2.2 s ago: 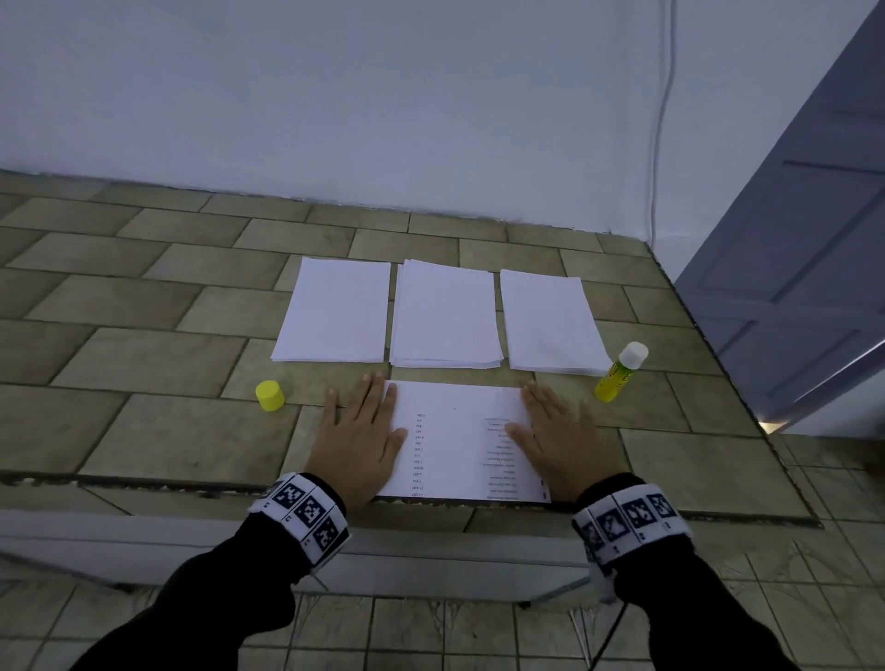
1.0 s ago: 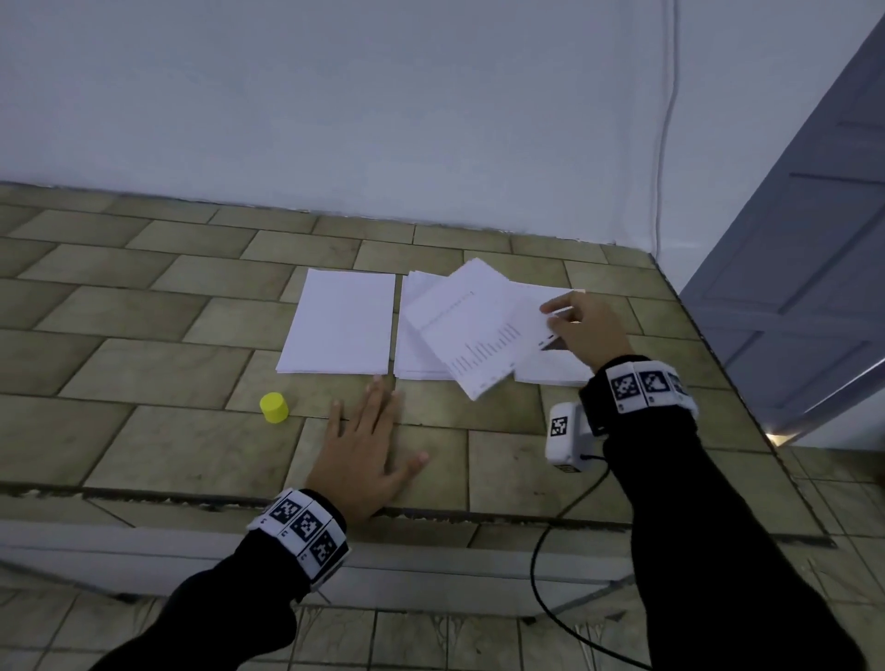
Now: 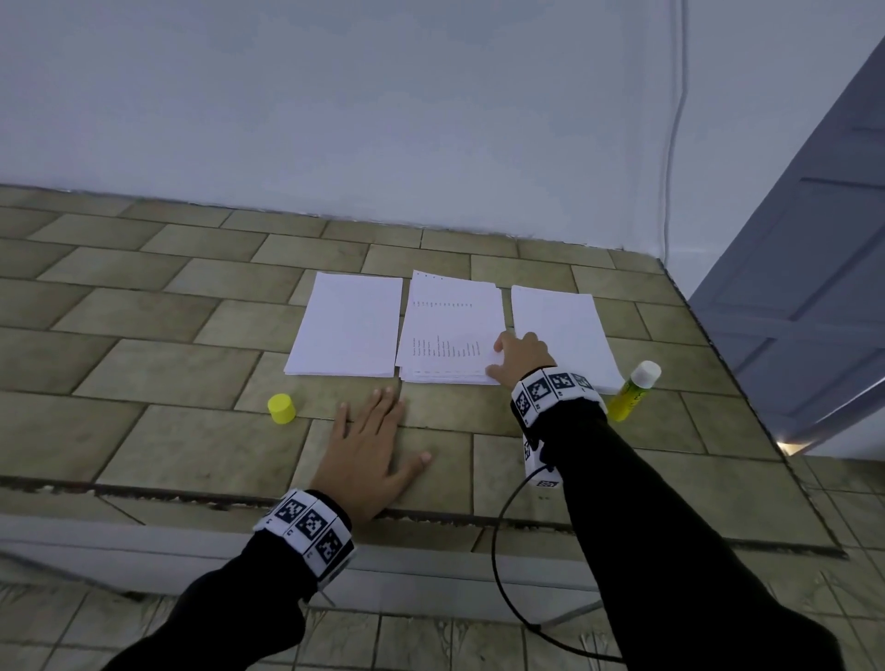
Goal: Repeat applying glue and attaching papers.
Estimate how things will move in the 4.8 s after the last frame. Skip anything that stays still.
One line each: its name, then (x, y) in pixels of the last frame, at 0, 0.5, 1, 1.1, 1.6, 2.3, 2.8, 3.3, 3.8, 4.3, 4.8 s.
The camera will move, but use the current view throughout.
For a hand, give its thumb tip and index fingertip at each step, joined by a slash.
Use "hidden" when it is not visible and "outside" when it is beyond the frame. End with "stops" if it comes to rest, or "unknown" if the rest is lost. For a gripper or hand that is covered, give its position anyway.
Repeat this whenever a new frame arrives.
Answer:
yellow glue stick: (633, 392) (633, 392) (631, 391) (627, 391) (614, 390) (551, 383) (452, 373) (412, 378) (533, 386) (452, 406) (446, 413)
white sheet with dashed edge: (347, 324) (347, 324) (347, 324) (351, 320) (418, 270) (472, 455) (464, 463) stops
left hand: (429, 451)/(405, 396) (409, 356)/(392, 337) (380, 363)/(349, 351) (373, 353)/(349, 344) (412, 324)/(399, 295) (400, 491)/(442, 441) (422, 451)/(391, 396) (423, 452)/(388, 395) (420, 457)/(386, 403) (421, 458)/(394, 402) (422, 466)/(393, 398)
right hand: (490, 364)/(500, 346) (555, 324)/(564, 302) (609, 385)/(639, 381) (615, 392)/(635, 384) (603, 403)/(618, 384) (542, 385)/(550, 369) (439, 383)/(448, 374) (405, 393)/(413, 380) (525, 396)/(536, 393) (441, 420)/(451, 410) (442, 420)/(456, 422)

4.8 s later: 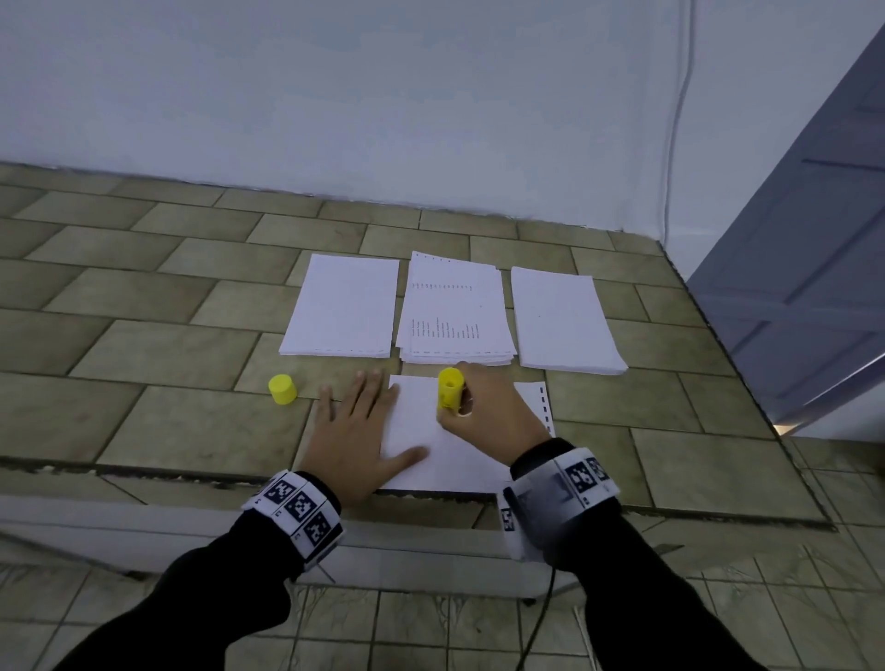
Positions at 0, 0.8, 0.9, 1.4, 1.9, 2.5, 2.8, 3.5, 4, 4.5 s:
yellow glue stick: (449, 393) (408, 439) (402, 440) (547, 444) (456, 436) (412, 366) (441, 370) (475, 383) (528, 413) (550, 404)
left hand: (425, 446)/(394, 380) (391, 428)/(391, 394) (393, 431)/(391, 397) (390, 420)/(388, 386) (394, 421)/(393, 383) (388, 422)/(390, 397) (416, 434)/(393, 379) (427, 447)/(393, 379) stops
right hand: (444, 400)/(458, 402) (394, 450)/(405, 442) (391, 451)/(397, 439) (533, 458)/(533, 446) (442, 447)/(444, 428) (411, 380)/(415, 363) (437, 387)/(445, 373) (472, 397)/(477, 391) (515, 427)/(518, 414) (535, 419)/(537, 404)

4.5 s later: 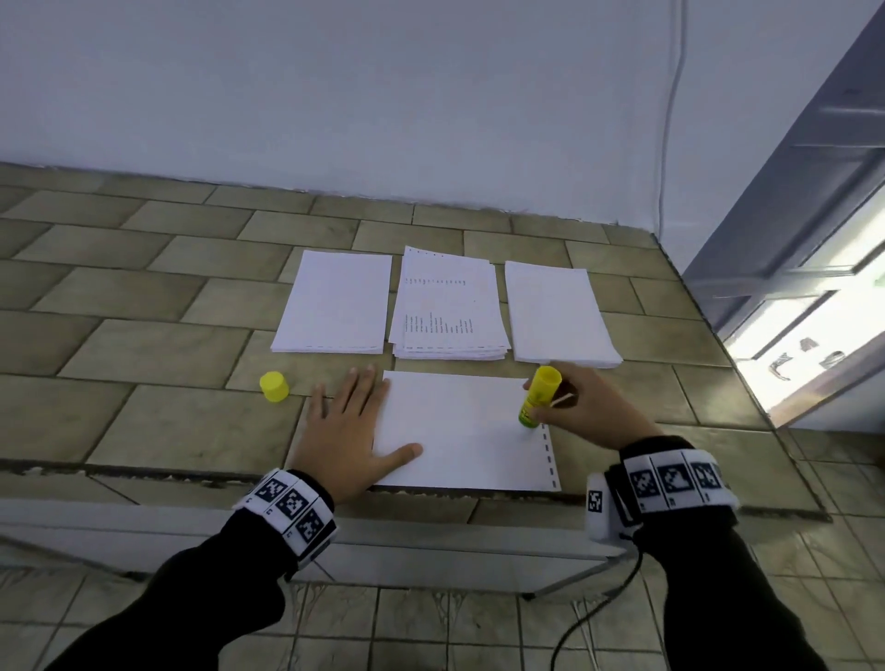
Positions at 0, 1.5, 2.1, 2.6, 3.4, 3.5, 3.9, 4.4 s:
yellow glue stick: (539, 396) (611, 358) stops
white sheet with dashed edge: (559, 314) (559, 314) (559, 314) (535, 283) (451, 373) (453, 376) (460, 415) (461, 427)
left hand: (418, 442)/(386, 376) (409, 433)/(380, 380) (402, 428)/(376, 370) (401, 423)/(376, 368) (384, 401)/(395, 374) (387, 402)/(395, 374) (392, 402)/(401, 401) (391, 426)/(399, 398)
right hand: (526, 412)/(529, 397) (579, 393)/(605, 410) (522, 348)/(548, 338) (526, 314)/(546, 296) (502, 417)/(507, 363) (515, 414)/(521, 363) (532, 426)/(530, 401) (530, 441)/(531, 413)

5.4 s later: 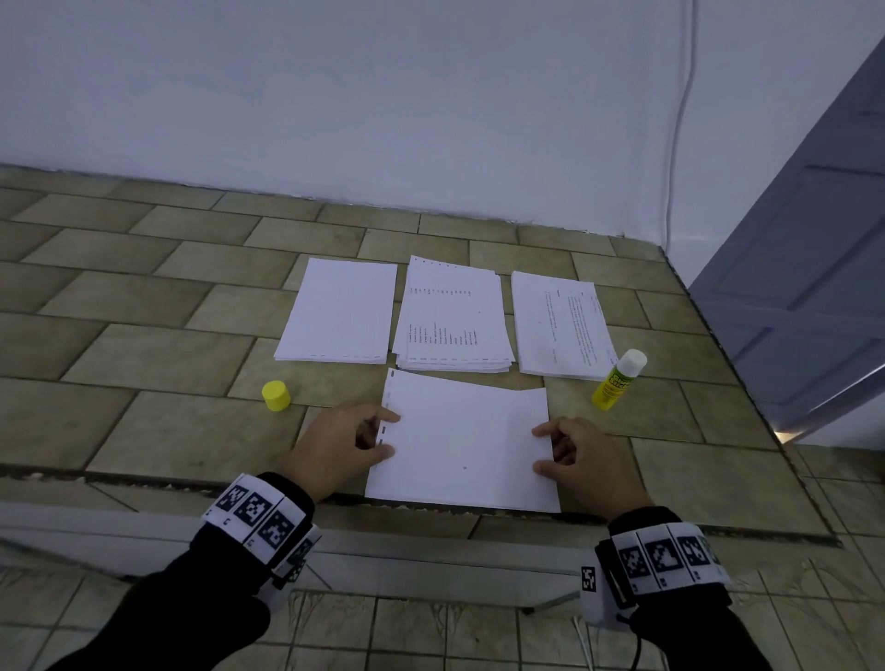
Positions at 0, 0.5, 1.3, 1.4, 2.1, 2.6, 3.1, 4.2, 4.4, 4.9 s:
white sheet with dashed edge: (465, 444) (464, 445) (463, 446) (463, 446) (463, 446) (463, 446) (463, 446) (475, 450) (487, 386) (457, 312)
left hand: (392, 446)/(399, 416) (389, 453)/(397, 422) (406, 429)/(394, 413) (404, 430)/(394, 416) (405, 437)/(396, 409) (403, 438)/(394, 407) (406, 442)/(397, 408) (428, 451)/(406, 389) (428, 446)/(408, 383) (426, 445)/(407, 390)
right hand: (534, 462)/(535, 432) (534, 463)/(532, 432) (448, 435)/(459, 408) (411, 433)/(422, 393) (457, 432)/(472, 395) (508, 438)/(519, 396) (463, 436)/(476, 392) (541, 388)/(536, 390) (574, 336)/(567, 338) (514, 331)/(513, 326)

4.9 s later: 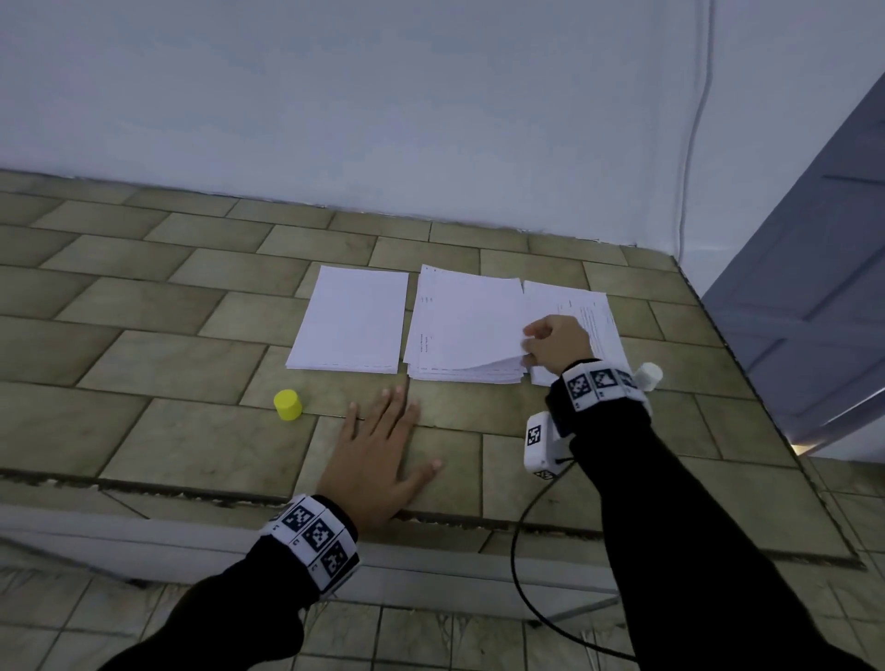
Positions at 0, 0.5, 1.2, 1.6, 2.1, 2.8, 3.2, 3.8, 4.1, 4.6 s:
yellow glue stick: (644, 380) (644, 380) (632, 396) (616, 396) (615, 396) (592, 408) (521, 399) (429, 378) (455, 380) (540, 389)
white sheet with dashed edge: (350, 318) (350, 318) (350, 318) (358, 315) (372, 263) (483, 465) (480, 473) stops
left hand: (438, 458)/(417, 401) (435, 456)/(418, 401) (386, 325)/(347, 310) (380, 358)/(353, 339) (367, 279)/(344, 268) (407, 493)/(452, 450) (431, 458)/(400, 399) (435, 463)/(407, 399) (432, 463)/(405, 398) (435, 474)/(406, 395)
right hand: (526, 342)/(525, 337) (508, 355)/(510, 347) (613, 381)/(670, 362) (605, 394)/(626, 375) (605, 395)/(624, 377) (581, 409)/(592, 385) (511, 406)/(519, 378) (422, 389)/(430, 368) (445, 389)/(454, 366) (526, 397)/(539, 385)

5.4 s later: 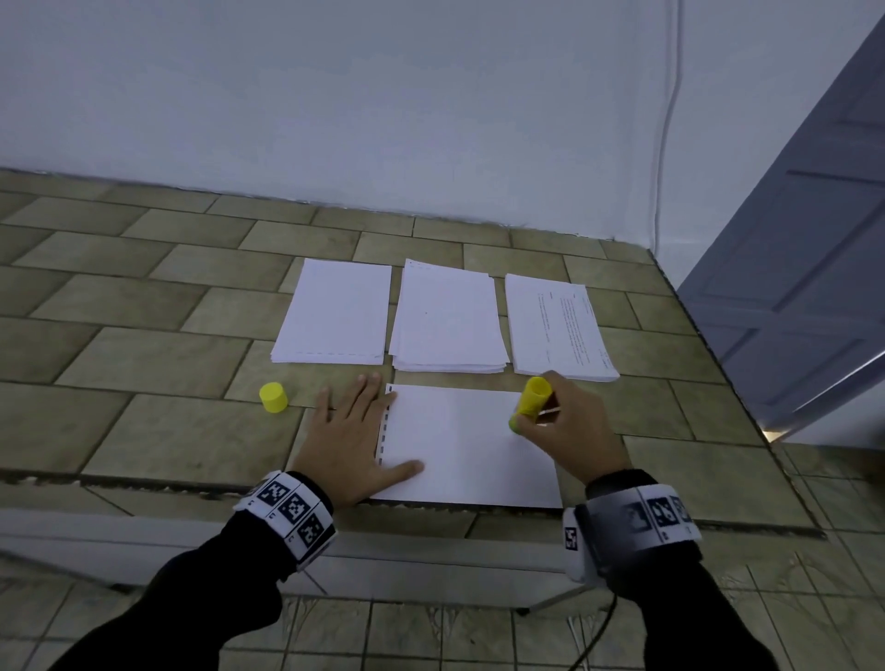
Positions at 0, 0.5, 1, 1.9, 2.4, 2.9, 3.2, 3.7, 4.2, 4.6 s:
yellow glue stick: (530, 403) (411, 440) (507, 444) (403, 436) (431, 373) (472, 449) (478, 390) (512, 409) (535, 431) (533, 376)
left hand: (421, 461)/(391, 387) (395, 425)/(391, 392) (392, 427)/(390, 391) (389, 426)/(391, 399) (406, 433)/(394, 391) (420, 456)/(393, 388) (420, 455)/(392, 386) (418, 453)/(386, 385) stops
right hand: (521, 410)/(530, 410) (399, 457)/(408, 443) (496, 458)/(506, 452) (395, 457)/(394, 432) (425, 387)/(431, 361) (461, 465)/(462, 448) (469, 407)/(479, 401) (501, 426)/(505, 415) (525, 452)/(523, 428) (522, 387)/(531, 377)

